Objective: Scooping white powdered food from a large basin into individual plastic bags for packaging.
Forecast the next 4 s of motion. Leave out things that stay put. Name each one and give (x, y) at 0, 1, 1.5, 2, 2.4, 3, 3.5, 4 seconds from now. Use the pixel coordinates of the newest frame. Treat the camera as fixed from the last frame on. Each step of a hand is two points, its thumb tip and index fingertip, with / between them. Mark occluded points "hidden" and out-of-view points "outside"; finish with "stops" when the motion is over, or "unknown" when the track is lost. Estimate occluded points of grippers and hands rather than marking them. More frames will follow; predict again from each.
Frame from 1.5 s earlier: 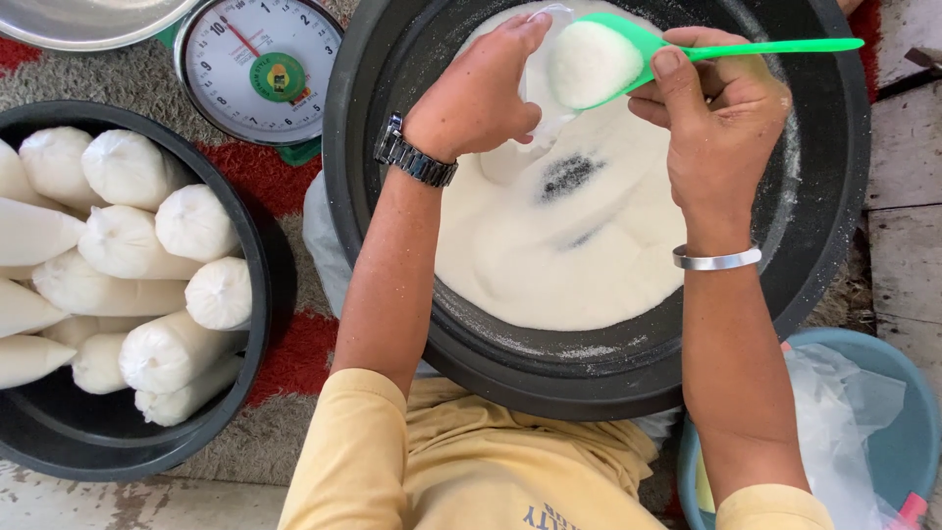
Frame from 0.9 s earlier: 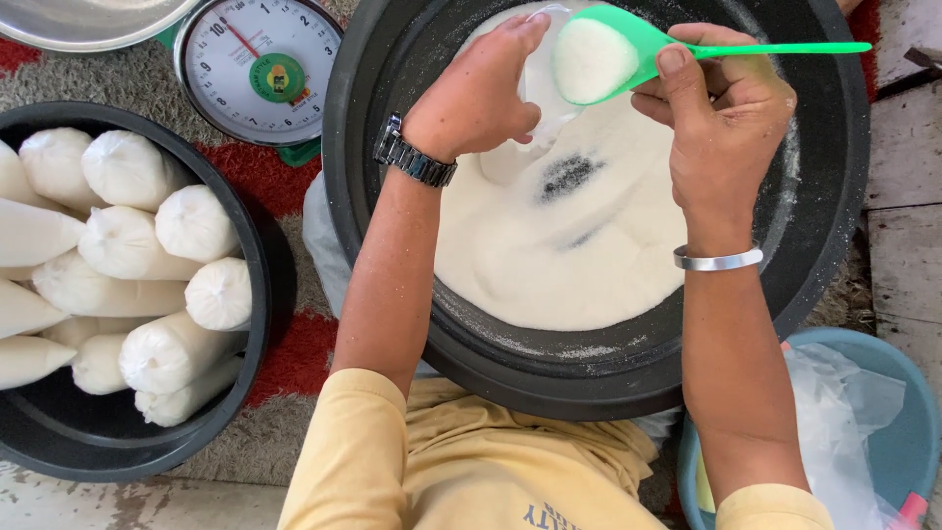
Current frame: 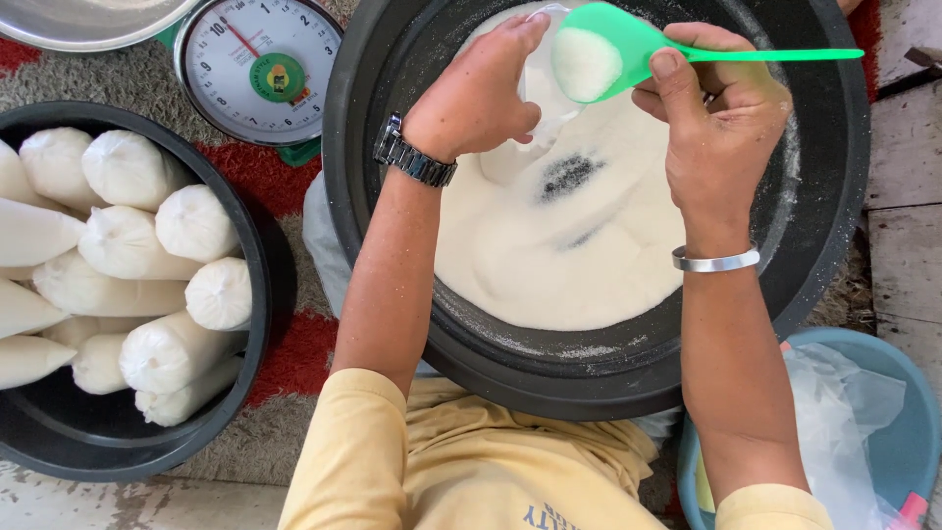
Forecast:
green plastic scoop: (645, 52) (642, 53) (641, 53) (662, 40) (670, 63) (689, 98) (584, 169) (515, 228)
clear plastic bag of white powder: (540, 115) (542, 114) (543, 114) (545, 112) (544, 113) (540, 123) (534, 133) (534, 142)
left hand: (521, 117)/(543, 13) (522, 115)/(545, 16) (521, 116)/(547, 16) (520, 118)/(545, 11) (520, 120)/(539, 18) (520, 121)/(544, 52) (519, 127)/(515, 105) (515, 118)/(514, 112)
right hand: (654, 60)/(670, 34) (649, 64)/(667, 34) (648, 62)/(664, 33) (666, 66)/(698, 31) (673, 91)/(699, 62) (709, 95)/(709, 85) (597, 157)/(594, 151) (509, 238)/(508, 239)

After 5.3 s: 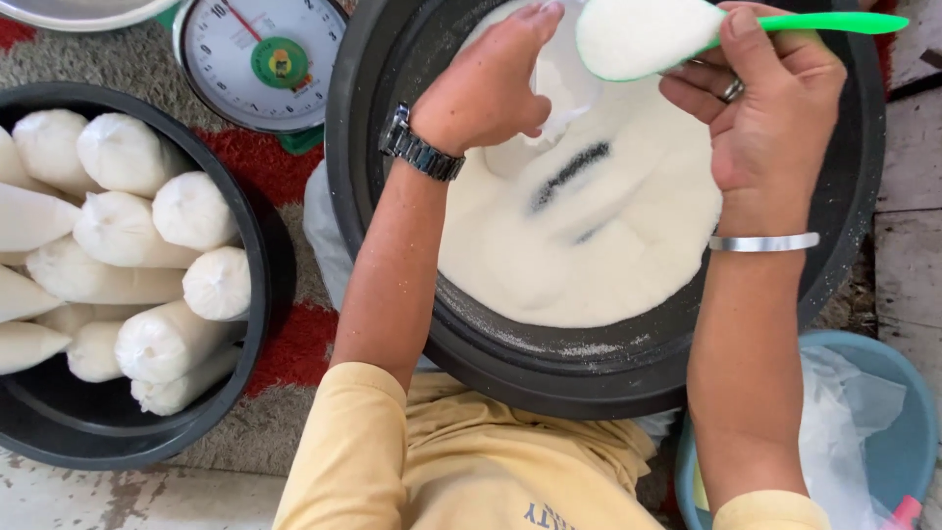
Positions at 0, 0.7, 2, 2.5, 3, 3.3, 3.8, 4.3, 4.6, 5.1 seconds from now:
green plastic scoop: (709, 29) (685, 38) (682, 38) (673, 40) (664, 40) (670, 39) (662, 40) stops
left hand: (537, 108)/(554, 5) (532, 112)/outside stops
right hand: (743, 23)/(735, 14) (703, 31)/(704, 24) (697, 32)/(705, 14) (690, 35)/(694, 23) (679, 39)/(688, 18) (689, 37)/(698, 16) (679, 39)/(692, 17) (686, 39)/(695, 17) (672, 41)/(690, 15) (680, 38)/(694, 16)

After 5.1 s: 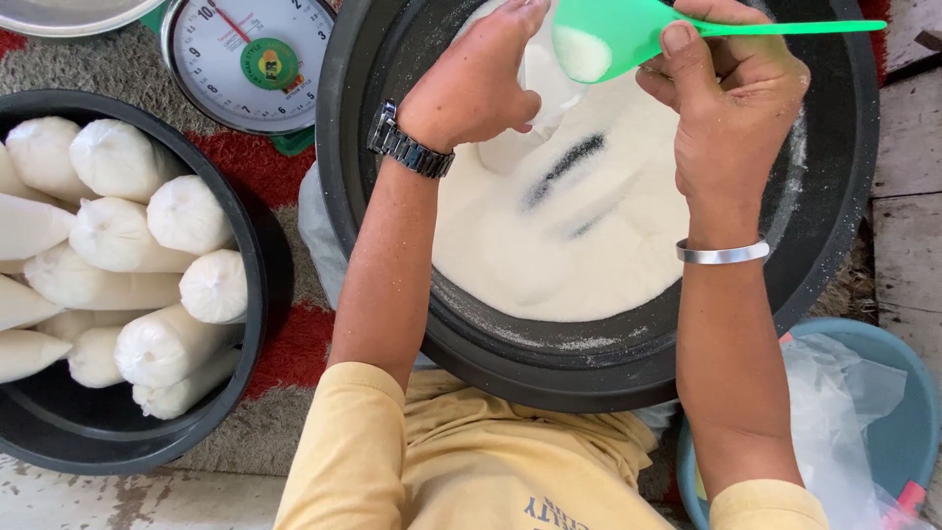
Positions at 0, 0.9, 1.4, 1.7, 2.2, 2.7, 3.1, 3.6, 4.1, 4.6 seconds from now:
green plastic scoop: (648, 29) (688, 22) (692, 83) (654, 105) (534, 201) (540, 215) (658, 123) (684, 48) (633, 57) (639, 56)
clear plastic bag of white powder: (545, 110) (542, 107) (542, 113) (540, 118) (534, 135) (530, 136) (540, 117) stops
left hand: (520, 104)/outside (519, 107)/outside (519, 110)/(520, 81) (517, 114)/(515, 91) (526, 110)/(504, 115) (522, 109)/(494, 119) (516, 110)/(519, 76) stops
right hand: (670, 27)/(684, 4) outside/(731, 2) (711, 78)/(712, 68) (669, 101)/(667, 90) (539, 191)/(536, 186) (541, 220)/(532, 217) (676, 106)/(670, 96) (743, 21)/(728, 12) (666, 33)/(666, 32) (667, 35)/(671, 25)

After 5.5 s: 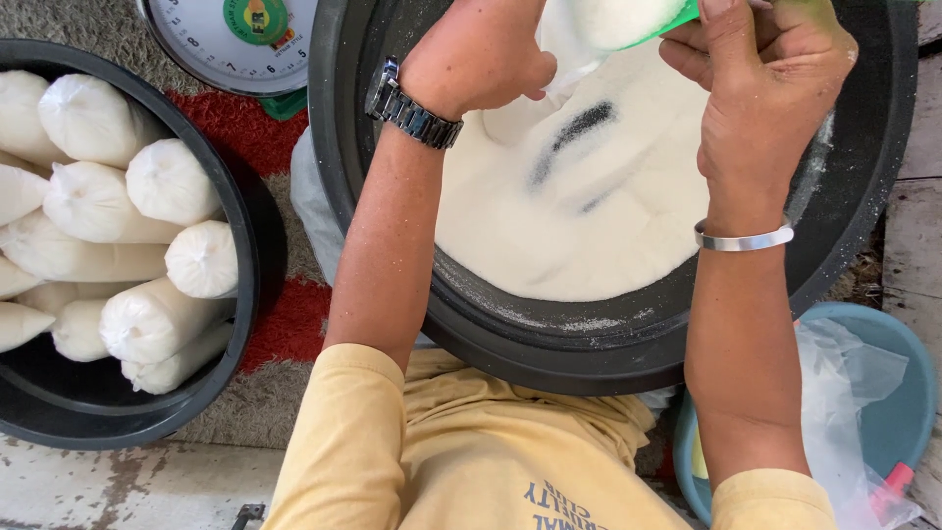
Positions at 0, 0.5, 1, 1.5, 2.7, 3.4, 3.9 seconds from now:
green plastic scoop: (674, 13) (679, 11) (679, 9) (677, 6) (679, 2) outside outside
left hand: (532, 77)/(534, 41) (532, 78)/(542, 28) (531, 74)/(538, 27) (532, 73)/(550, 11) (537, 78)/outside stops
right hand: outside outside outside outside outside (692, 4)/outside outside

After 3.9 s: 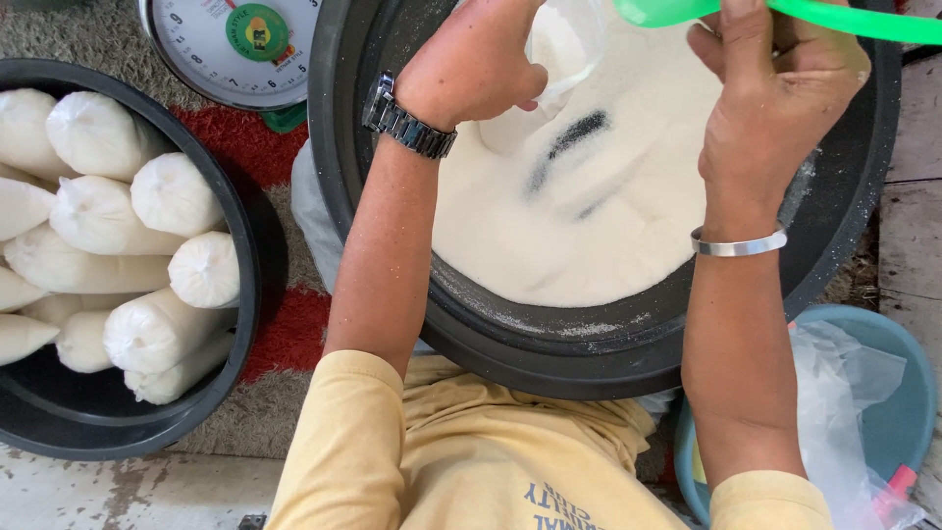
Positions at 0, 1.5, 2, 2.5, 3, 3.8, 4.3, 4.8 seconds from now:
green plastic scoop: (692, 7) (622, 134) stops
clear plastic bag of white powder: (549, 94) (561, 102) (555, 106) (565, 112) (597, 117) (719, 63) (711, 70) (740, 55)
left hand: (525, 87)/(548, 6) (549, 87)/(557, 69) (554, 94)/outside (585, 61)/(597, 57) (652, 35)/(682, 0) (578, 15)/(586, 34) (682, 21)/(702, 18) outside/(578, 3)
right hand: outside (638, 36)/(630, 44) (633, 40)/(623, 43) (597, 108)/(641, 10) (628, 53)/(620, 44) outside (846, 6)/outside outside

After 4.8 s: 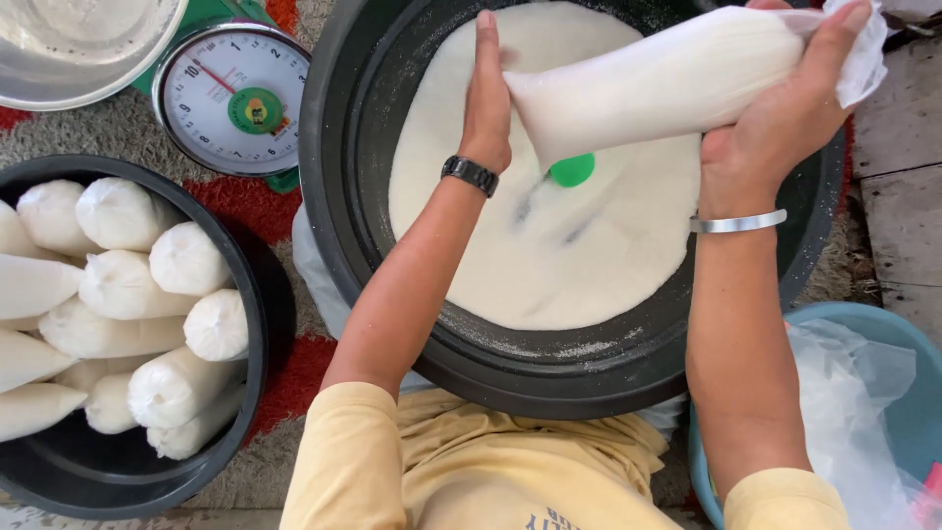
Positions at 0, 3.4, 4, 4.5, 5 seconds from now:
clear plastic bag of white powder: (662, 85) (15, 13) (317, 45) (625, 77) (557, 160)
left hand: (486, 34)/(520, 56) (541, 179)/(524, 188) (534, 172)/(523, 162) (503, 142)/(495, 94) (534, 127)/(549, 112)
right hand: (857, 32)/(804, 12) outside unknown

